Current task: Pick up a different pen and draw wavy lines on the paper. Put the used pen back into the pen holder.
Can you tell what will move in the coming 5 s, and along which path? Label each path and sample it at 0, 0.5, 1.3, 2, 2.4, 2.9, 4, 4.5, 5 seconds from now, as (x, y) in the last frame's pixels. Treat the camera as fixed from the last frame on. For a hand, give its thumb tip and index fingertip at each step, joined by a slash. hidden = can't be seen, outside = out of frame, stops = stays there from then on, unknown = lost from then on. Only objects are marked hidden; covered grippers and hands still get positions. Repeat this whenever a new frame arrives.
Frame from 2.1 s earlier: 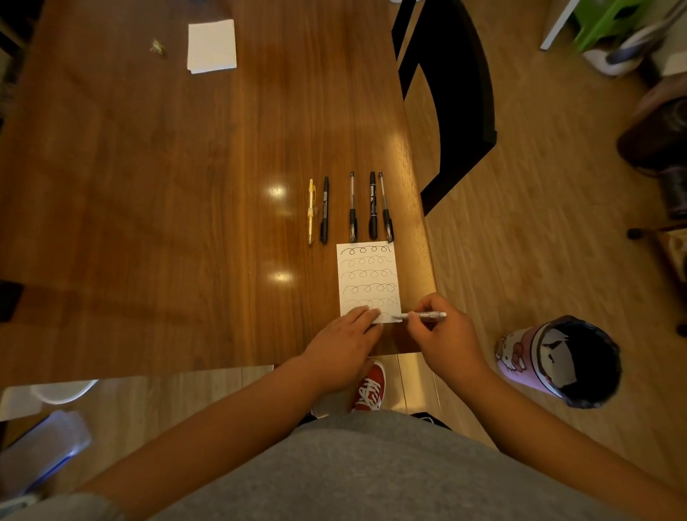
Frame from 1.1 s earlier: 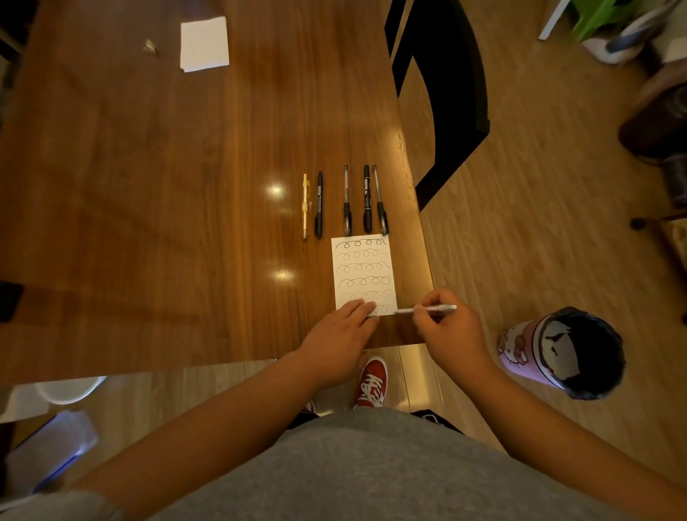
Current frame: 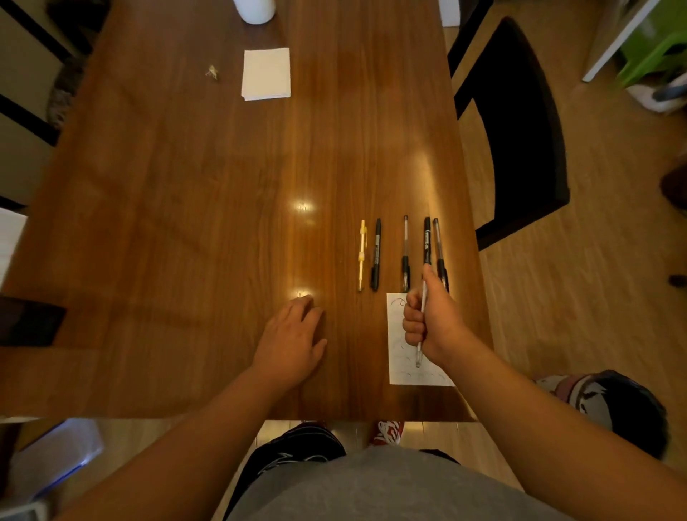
white pen: (421, 322) (336, 260) (343, 258) stops
slim black marker: (376, 255) (376, 255) (376, 255) (376, 255) (376, 255) (373, 246) outside outside outside
thick black marker with white lettering: (427, 245) (427, 245) (427, 245) (427, 245) (423, 248) (449, 289) (300, 464) outside outside
left hand: (327, 338)/(320, 304) (313, 313)/(310, 283) (308, 319)/(308, 288) (348, 400)/(343, 400) (372, 353)/(366, 353) (383, 251)/(371, 252) outside outside outside
right hand: (424, 268)/(414, 303) (327, 239)/(332, 239) (341, 232)/(351, 244) (427, 264)/(432, 271) (422, 252)/(425, 258) (445, 287)/(453, 298) (297, 471)/(305, 485) outside outside

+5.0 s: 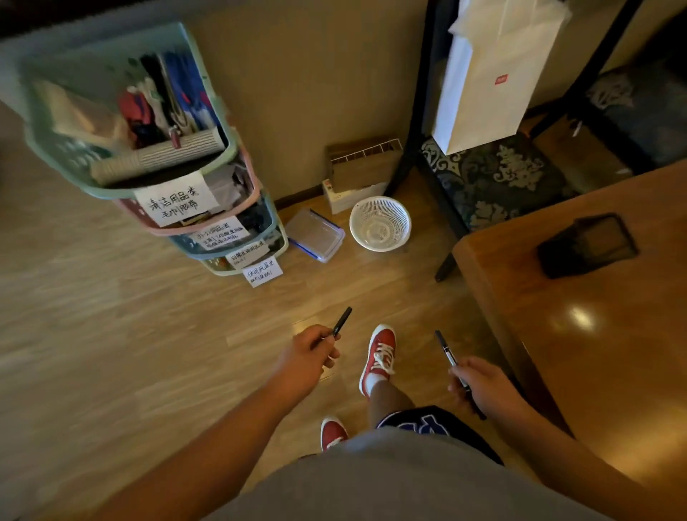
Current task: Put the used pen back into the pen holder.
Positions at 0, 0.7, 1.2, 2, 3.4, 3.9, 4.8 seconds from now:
slim black marker: (332, 334) (372, 200) (524, 143) (660, 216) (631, 250) (625, 246) (625, 246)
thick black marker with white lettering: (459, 373) (475, 207) (569, 165) (675, 242) (631, 253) (624, 249) (624, 249)
left hand: (328, 338)/(339, 341) (374, 189)/(383, 192) (533, 140)/(544, 128) (685, 214)/(678, 212) (644, 244)/(658, 247) (512, 195)/(506, 195) (399, 385)/(394, 377)
right hand: (453, 370)/(448, 381) (469, 198)/(464, 205) (568, 157)/(566, 162) outside/(682, 245) (635, 254)/(635, 258) (542, 300)/(534, 300) (291, 503)/(281, 493)

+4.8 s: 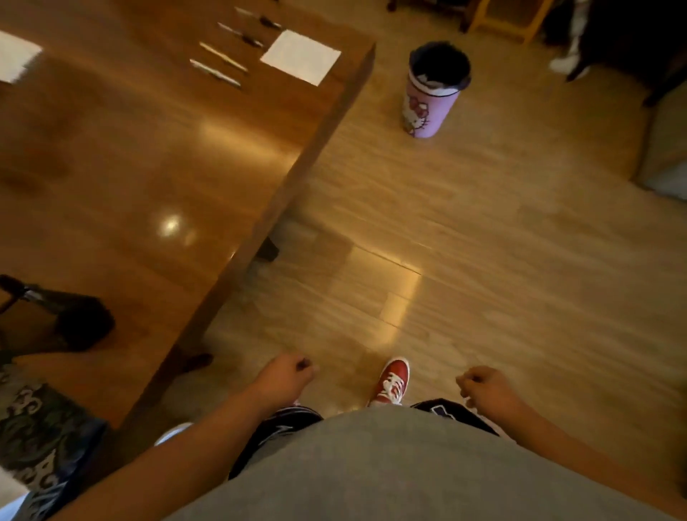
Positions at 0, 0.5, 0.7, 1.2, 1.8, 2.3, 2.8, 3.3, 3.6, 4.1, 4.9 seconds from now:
clear pen with black grip: (240, 35) (240, 35) (240, 35) (240, 35) (240, 35) (240, 35) (242, 32) (270, 31) (299, 39) (382, 120) (464, 354)
clear pen with black grip: (259, 18) (259, 18) (259, 18) (259, 18) (259, 18) (259, 18) (260, 17) (292, 3) (332, 9) (364, 55) (365, 277)
left hand: (315, 369)/(312, 376) (325, 306)/(321, 314) (334, 246)/(330, 254) (383, 125)/(379, 129) (349, 68)/(352, 68) (262, 19)/(262, 25) (242, 29)/(239, 38) (274, 37)/(274, 32) (304, 43)/(306, 40) (395, 117)/(390, 118) (478, 350)/(467, 347)
right hand: (459, 379)/(461, 393) (465, 252)/(467, 261) (477, 214)/(479, 223) (520, 157)/(525, 163) (389, 20)/(389, 19) (279, 4)/(284, 10) (257, 17)/(264, 17) (302, 5)/(300, 4) (334, 9)/(338, 11) (366, 55)/(373, 53) (370, 274)/(378, 270)

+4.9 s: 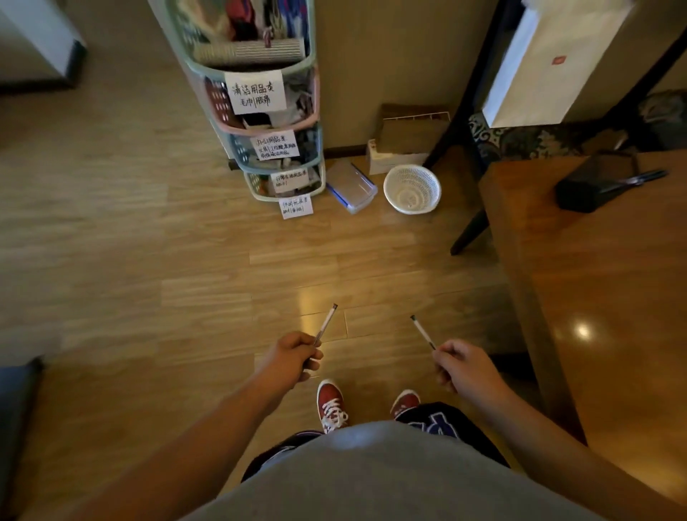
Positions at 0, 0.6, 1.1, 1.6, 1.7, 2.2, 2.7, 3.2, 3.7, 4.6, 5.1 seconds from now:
clear pen with black grip: (318, 339) (339, 206) (337, 131) (441, 103) (463, 113) (642, 93) (637, 122) (604, 156) (600, 153) hidden hidden
clear pen with black grip: (435, 348) (446, 224) (432, 132) (486, 184) (497, 195) (668, 129) (655, 159) (602, 162) (598, 159) hidden hidden
left hand: (309, 349)/(319, 347) (332, 212)/(340, 211) (330, 133)/(336, 134) (431, 104)/(437, 104) (452, 112)/(458, 114) (646, 94)/(648, 98) (636, 132)/(645, 124) (608, 149)/(613, 161) (601, 148)/(610, 160) (507, 141)/(503, 145) (457, 171)/(456, 164)
right hand: (432, 354)/(429, 362) (446, 228)/(446, 234) (429, 136)/(427, 139) (483, 186)/(476, 184) (494, 196)/(487, 193) (658, 128)/(664, 123) (638, 152)/(651, 141) (598, 156)/(600, 157) (599, 149)/(594, 158) (501, 210)/(504, 204) (354, 238)/(350, 232)

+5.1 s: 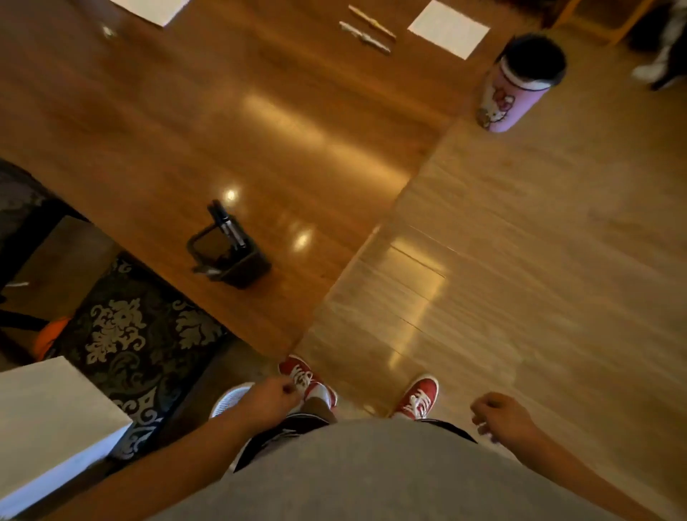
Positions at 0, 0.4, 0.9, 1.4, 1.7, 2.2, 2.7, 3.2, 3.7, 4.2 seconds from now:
white pen: (365, 38) (365, 38) (365, 38) (365, 38) (365, 38) (365, 38) (369, 38) (358, 36) (406, 63) (514, 114)
yellow pen: (371, 23) (371, 23) (371, 23) (371, 23) (371, 23) (371, 23) (377, 25) (377, 33) (433, 5) (497, 43)
left hand: (299, 393)/(294, 401) (401, 363)/(401, 372) (420, 289)/(417, 295) (523, 152)/(513, 160) (519, 118)/(506, 128) (488, 35)/(489, 35) (367, 28)/(364, 36) (364, 32)/(360, 41) (406, 61)/(404, 54) (498, 105)/(500, 103)
right hand: (477, 410)/(477, 421) (561, 399)/(562, 409) (596, 275)/(594, 282) (655, 223)/(658, 231) (634, 125)/(638, 129) (514, 17)/(513, 19) (376, 8)/(388, 5) (370, 15)/(378, 17) outside (504, 29)/(509, 36)

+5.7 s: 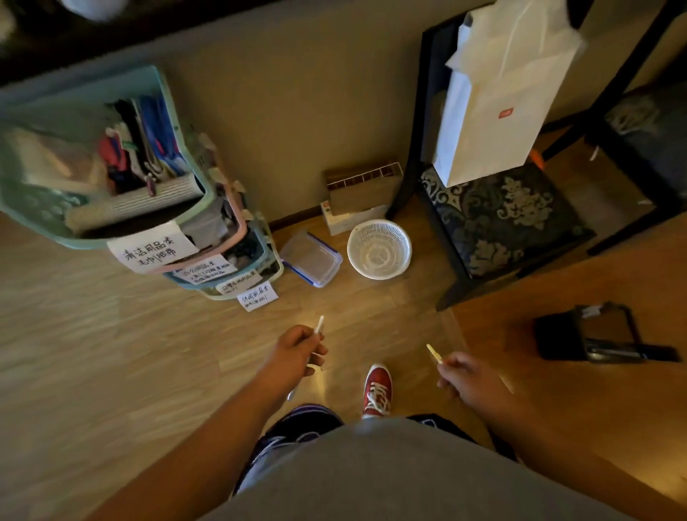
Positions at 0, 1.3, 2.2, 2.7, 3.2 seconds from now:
white pen: (307, 356) (672, 239) (620, 342) (592, 348) (593, 346)
yellow pen: (442, 365) outside (625, 364) (598, 363) (595, 357)
left hand: (316, 337)/(323, 342) outside (620, 345)/(631, 342) (596, 352)/(595, 346) (602, 353)/(607, 347)
right hand: (438, 367)/(436, 374) outside (626, 362)/(631, 350) (603, 357)/(601, 346) (598, 355)/(598, 342)

